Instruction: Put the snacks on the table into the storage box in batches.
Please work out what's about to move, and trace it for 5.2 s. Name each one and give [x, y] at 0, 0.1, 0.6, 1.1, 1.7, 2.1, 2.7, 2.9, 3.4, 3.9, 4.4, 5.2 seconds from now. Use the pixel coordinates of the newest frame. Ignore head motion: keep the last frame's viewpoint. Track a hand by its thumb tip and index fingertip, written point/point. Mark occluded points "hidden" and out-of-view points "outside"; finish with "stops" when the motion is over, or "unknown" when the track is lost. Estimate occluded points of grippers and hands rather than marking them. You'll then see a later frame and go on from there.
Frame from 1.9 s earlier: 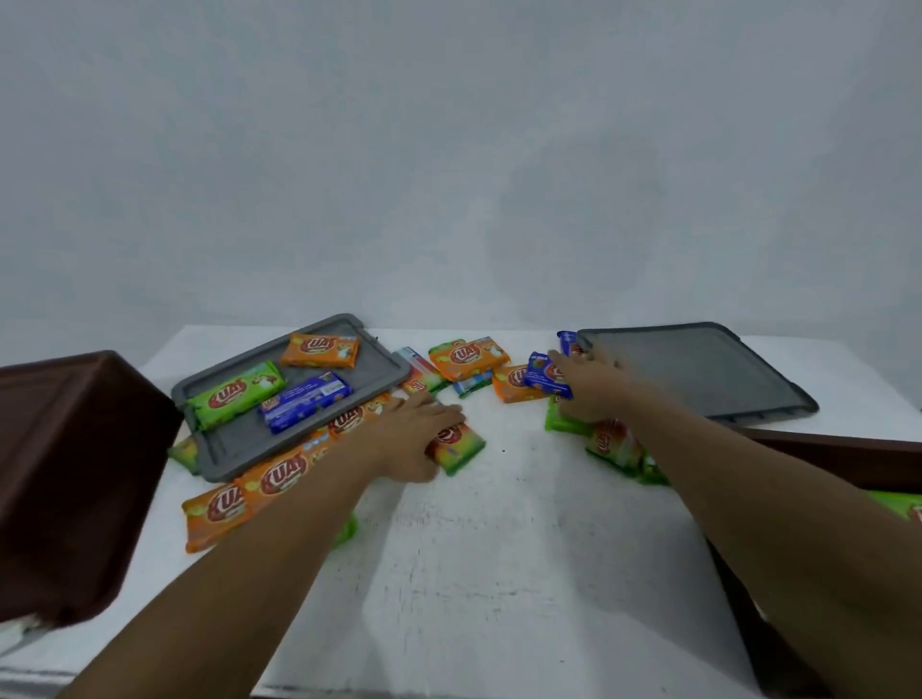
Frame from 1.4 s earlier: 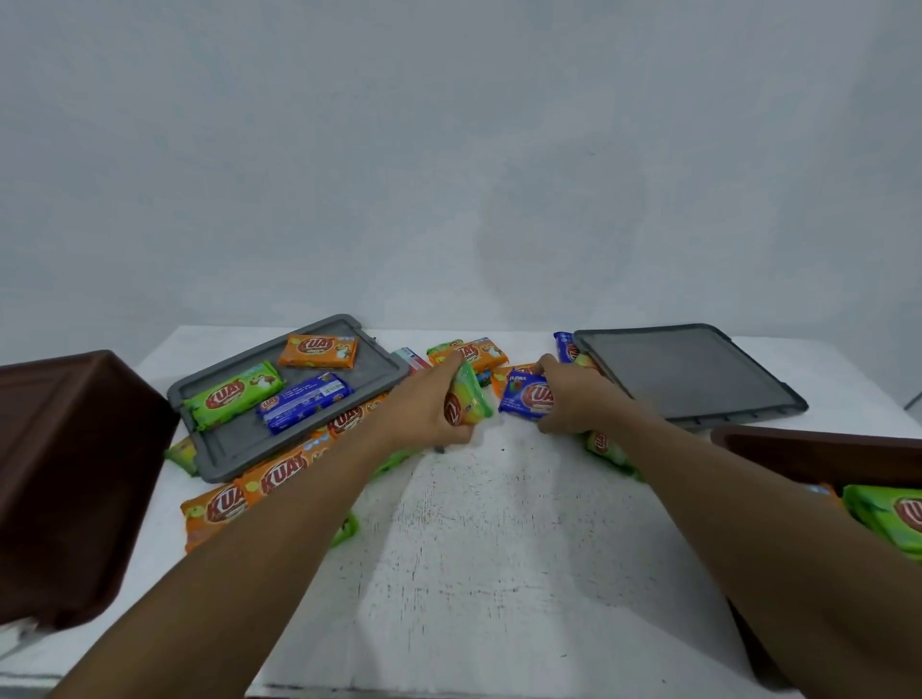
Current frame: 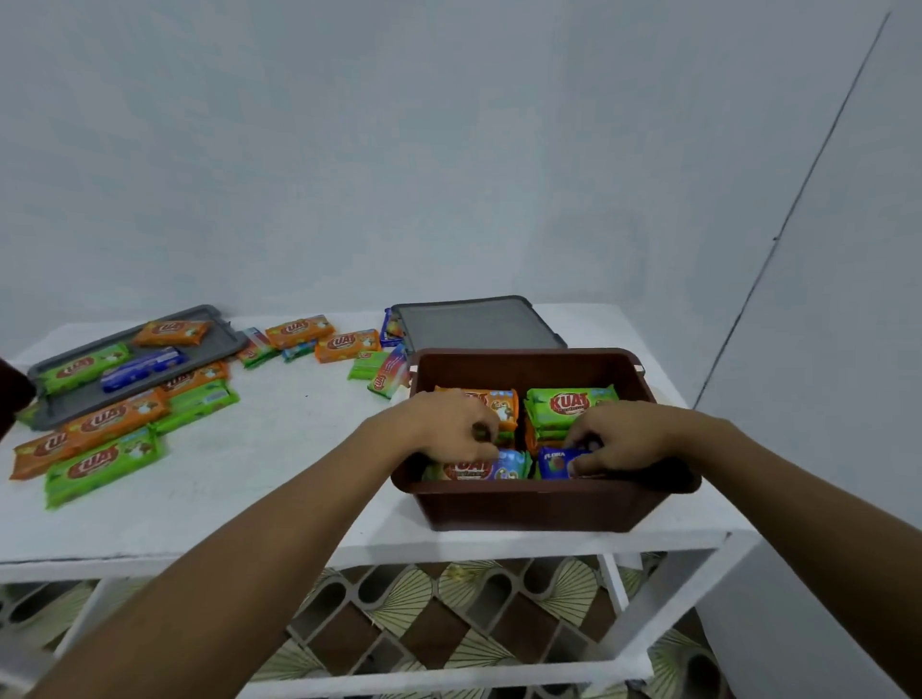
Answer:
small orange snack packet: [347, 344] [347, 344] [347, 344] [347, 344] [347, 344] [347, 344] [356, 345] [350, 360] [321, 378] [365, 329] [490, 403] [483, 402]
rainbow snack packet: [389, 372] [389, 372] [389, 372] [389, 372] [389, 372] [389, 372] [348, 369] [342, 366] [349, 388] [447, 334] [577, 392] [574, 399]
left hand: [498, 450]/[491, 442] [502, 458]/[496, 445] [490, 448]/[485, 444] [478, 426]/[479, 421] [312, 413]/[318, 399] [287, 386]/[295, 372] [330, 374]/[341, 357] [324, 376]/[330, 356] [307, 400]/[310, 351] [361, 346]/[360, 313] [497, 421]/[504, 376] [491, 426]/[482, 385]
right hand: [564, 462]/[560, 454] [566, 451]/[563, 454] [578, 424]/[561, 425] [576, 408]/[558, 404] [402, 354]/[398, 358] [386, 377]/[370, 363] [348, 361]/[333, 356] [360, 360]/[334, 355] [346, 385]/[340, 356] [445, 322]/[435, 309] [588, 392]/[574, 381] [566, 422]/[571, 387]

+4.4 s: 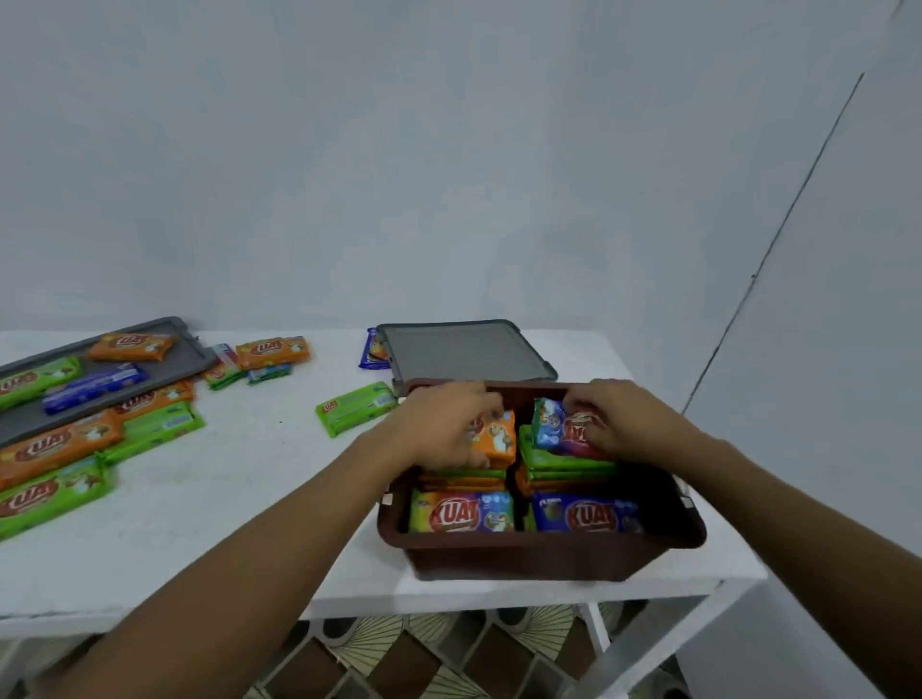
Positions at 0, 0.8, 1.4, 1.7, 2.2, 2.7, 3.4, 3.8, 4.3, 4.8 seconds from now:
small orange snack packet: [483, 438] [476, 436] [452, 436] stops
rainbow snack packet: [573, 429] [571, 436] [545, 437] [562, 432] stops
green snack packet: [356, 408] [356, 408] [356, 408] [356, 408] [368, 406] [283, 417] [270, 415] [277, 417] [290, 403] [464, 468]
green snack packet: [403, 420] [403, 420] [403, 420] [403, 420] [403, 420] [403, 420] [325, 432] [319, 423] [371, 378] [581, 502]
left hand: [492, 461]/[499, 411] [484, 464]/[475, 419] [460, 461]/[455, 413] [390, 412]/[391, 396] [333, 447]/[355, 417] [264, 436]/[247, 416] [242, 405]/[246, 395] [267, 429]/[264, 386] [307, 366]/[309, 379] [506, 441]/[490, 448]
right hand: [586, 431]/[571, 418] [562, 462]/[568, 424] [536, 472]/[538, 426] [516, 420]/[510, 412] [380, 373]/[367, 382] [325, 441]/[336, 405] [294, 448]/[340, 415] [289, 450]/[338, 407] [325, 384]/[368, 377] [567, 489]/[549, 480]

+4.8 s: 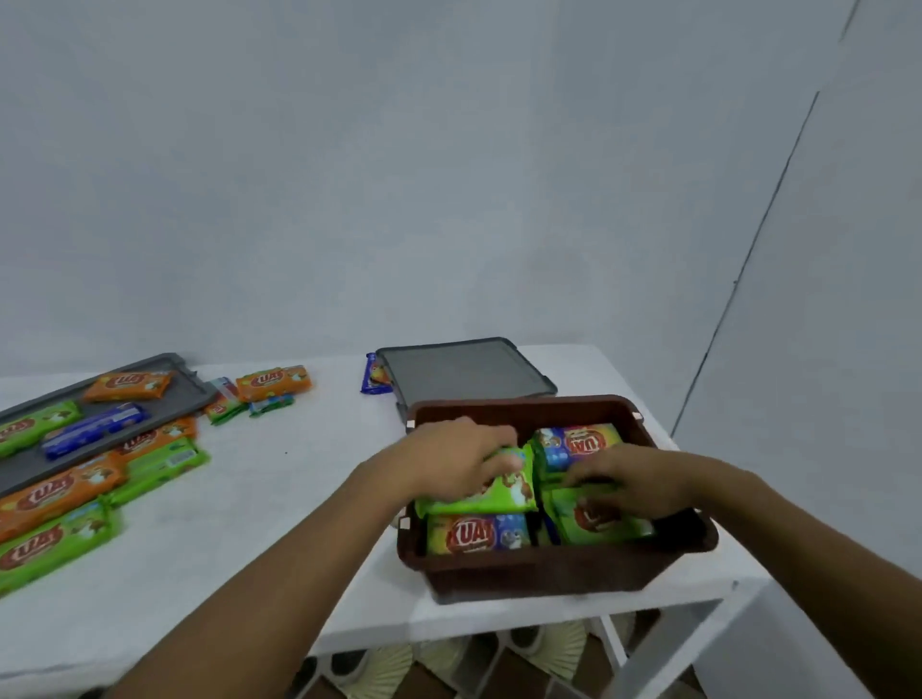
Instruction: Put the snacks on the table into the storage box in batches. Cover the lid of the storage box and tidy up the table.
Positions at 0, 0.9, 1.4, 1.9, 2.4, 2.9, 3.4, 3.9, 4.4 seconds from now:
green snack packet: [478, 487] [479, 543] [463, 546] [463, 546] [463, 546] [463, 546] [463, 546] hidden hidden
green snack packet: [595, 513] [577, 528] [594, 526] [594, 526] [594, 526] [594, 526] [594, 526] hidden hidden
gray box lid: [464, 372] [464, 372] [464, 372] [464, 372] [470, 381] [468, 297] [500, 425] [517, 472] [515, 457]
left hand: [520, 458]/[503, 466] [486, 510]/[467, 521] [468, 479]/[464, 455] [417, 370]/[412, 373] [408, 383]/[398, 362] [367, 300]/[388, 295] [414, 399]/[388, 366] [434, 469]/[373, 443] [441, 459]/[376, 425]
right hand: [582, 501]/[562, 493] [567, 496]/[561, 497] [555, 459]/[537, 443] [527, 361]/[526, 364] [507, 357]/[518, 351] [574, 267]/[548, 297] [589, 370]/[586, 366] [618, 437]/[627, 422] [610, 439]/[623, 432]

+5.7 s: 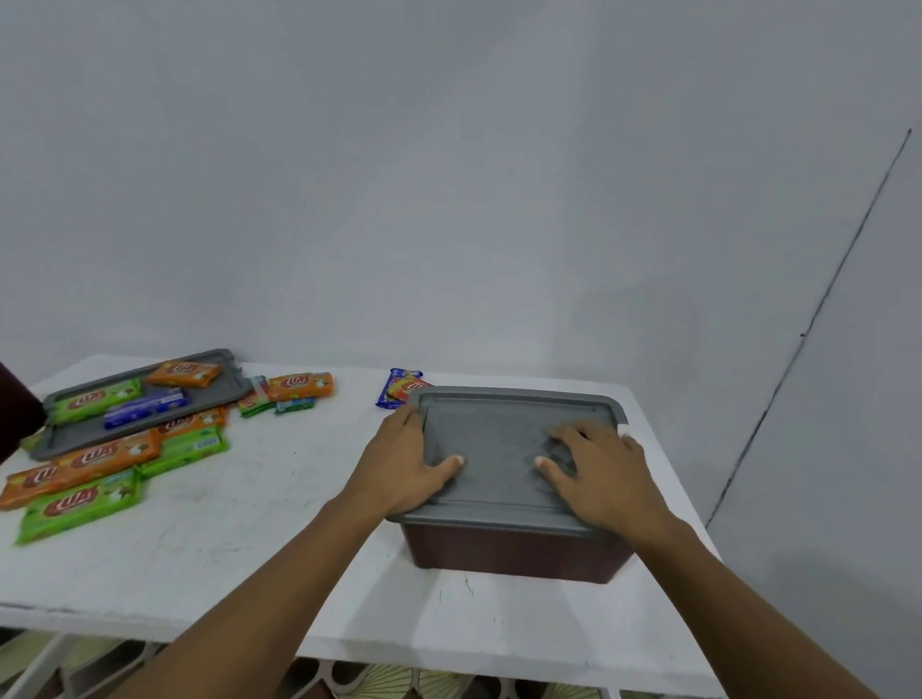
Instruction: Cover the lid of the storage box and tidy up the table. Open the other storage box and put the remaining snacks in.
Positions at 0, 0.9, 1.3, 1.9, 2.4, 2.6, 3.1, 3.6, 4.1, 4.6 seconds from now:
gray box lid: [507, 455] [458, 424] stops
brown storage box: [511, 548] [415, 487] stops
brown storage box: [17, 411] [17, 411] [17, 411] [17, 411] [17, 411] [17, 411] [17, 411] outside outside outside
small orange snack packet: [300, 385] [300, 385] [299, 382] [268, 415] [237, 409] stops
blue snack packet: [396, 386] [396, 386] [353, 387] [312, 414] [285, 433] stops
rainbow snack packet: [412, 388] [412, 388] [380, 400] [340, 432] [288, 458] stops
rainbow snack packet: [427, 420] [427, 420] [407, 423] [371, 461] [335, 471] [320, 475] stops
green snack packet: [79, 504] [79, 504] [79, 504] [79, 504] [95, 492] [119, 491] [160, 504] stops
large orange snack packet: [108, 454] [108, 454] [108, 454] [108, 454] [123, 454] [138, 457] [212, 449] [202, 453] stops
large orange snack packet: [32, 483] [32, 483] [32, 483] [32, 483] [7, 482] [35, 484] [82, 475] [128, 466] stops
left hand: [465, 451]/[428, 399] [261, 401]/[282, 386] [282, 398]/[297, 380] [259, 438]/[271, 414] [109, 471]/[110, 443] [128, 479]/[127, 446] [164, 472]/[184, 438] outside outside outside
right hand: [540, 455]/[548, 433] [376, 374]/[409, 364] [338, 395]/[371, 378] [287, 432]/[331, 402] [237, 490]/[275, 438] [222, 521]/[259, 473] [213, 505]/[251, 467] outside outside/[12, 469] outside

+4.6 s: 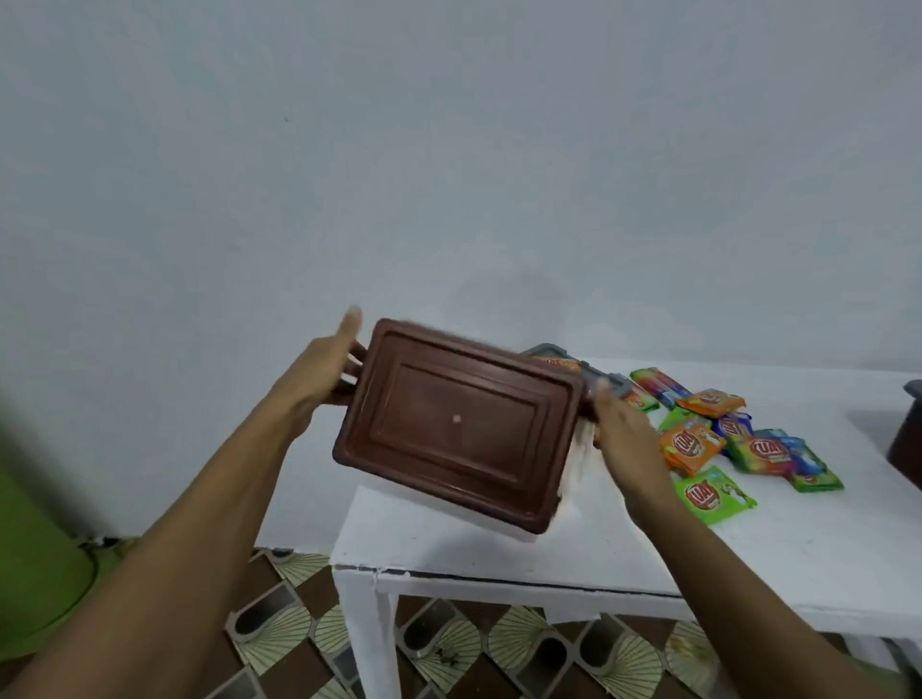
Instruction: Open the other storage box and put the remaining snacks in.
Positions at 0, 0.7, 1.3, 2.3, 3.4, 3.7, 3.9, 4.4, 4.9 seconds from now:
brown storage box: [461, 424] [486, 459] [490, 469] [502, 466] stops
rainbow snack packet: [771, 454] [771, 454] [771, 454] [771, 454] [729, 405] [615, 371] [537, 433] [525, 476] [528, 474]
green snack packet: [709, 496] [709, 496] [709, 496] [709, 496] [680, 387] [504, 418] [463, 452] [466, 470] [467, 466]
left hand: [352, 302]/[375, 362] [381, 415]/[391, 430] [389, 409]/[383, 395] [708, 429]/[695, 397] [700, 409]/[667, 350] [506, 446]/[502, 392] [455, 485]/[467, 428] [453, 467]/[482, 438] [456, 456]/[482, 442]
right hand: [606, 374]/[567, 405] [610, 437]/[594, 449] [620, 466]/[604, 481] [769, 513]/[753, 490] [731, 423]/[735, 390] [613, 389]/[613, 357] [542, 453]/[541, 419] [536, 459]/[525, 437] [542, 471]/[540, 459]

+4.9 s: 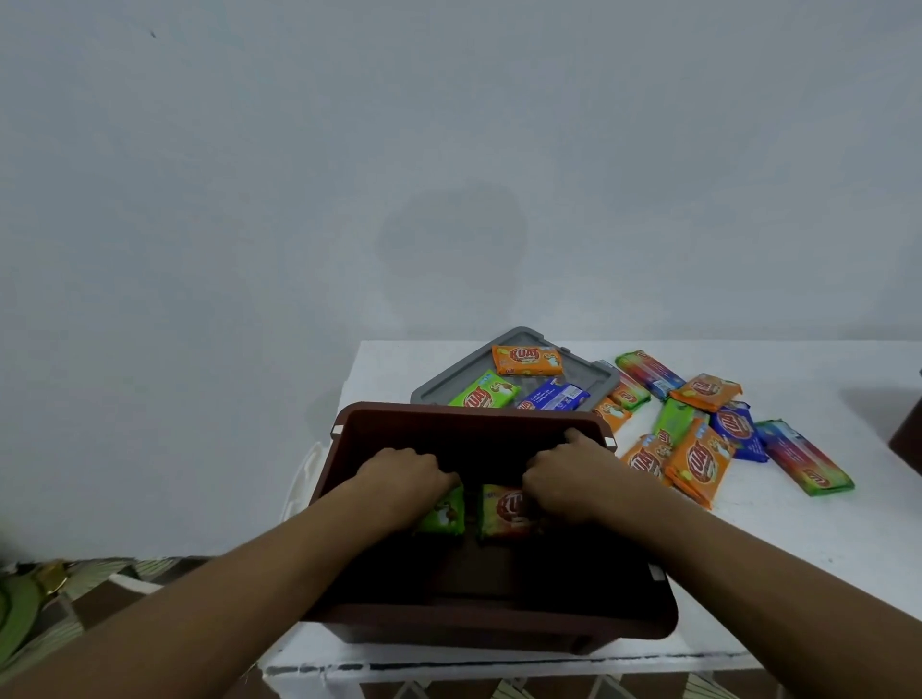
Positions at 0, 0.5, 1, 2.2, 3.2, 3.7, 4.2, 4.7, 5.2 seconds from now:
large orange snack packet: [699, 461] [691, 471] [764, 502] [550, 508] [527, 589] stops
large orange snack packet: [645, 457] [645, 457] [642, 478] [408, 539] [401, 590] stops
green snack packet: [484, 393] [484, 393] [484, 393] [484, 393] [484, 393] [484, 393] [494, 394] [491, 333] [437, 426]
green snack packet: [673, 421] [673, 421] [673, 421] [673, 421] [673, 421] [675, 431] [653, 430] [655, 387] [545, 469]
left hand: [423, 495]/[454, 471] [577, 414]/[570, 401] [702, 490]/[660, 440] [451, 540]/[439, 545] [523, 420]/[523, 424] [543, 360]/[546, 360] [506, 412]/[496, 381] [500, 365]/[494, 305] [461, 463]/[468, 397]
right hand: [532, 512]/[527, 491] [689, 466]/[661, 425] [777, 530]/[775, 475] [547, 485]/[532, 482] [613, 427]/[589, 432] [696, 465]/[669, 419] [666, 435]/[645, 407] [666, 360]/[654, 374] [541, 455]/[508, 433]

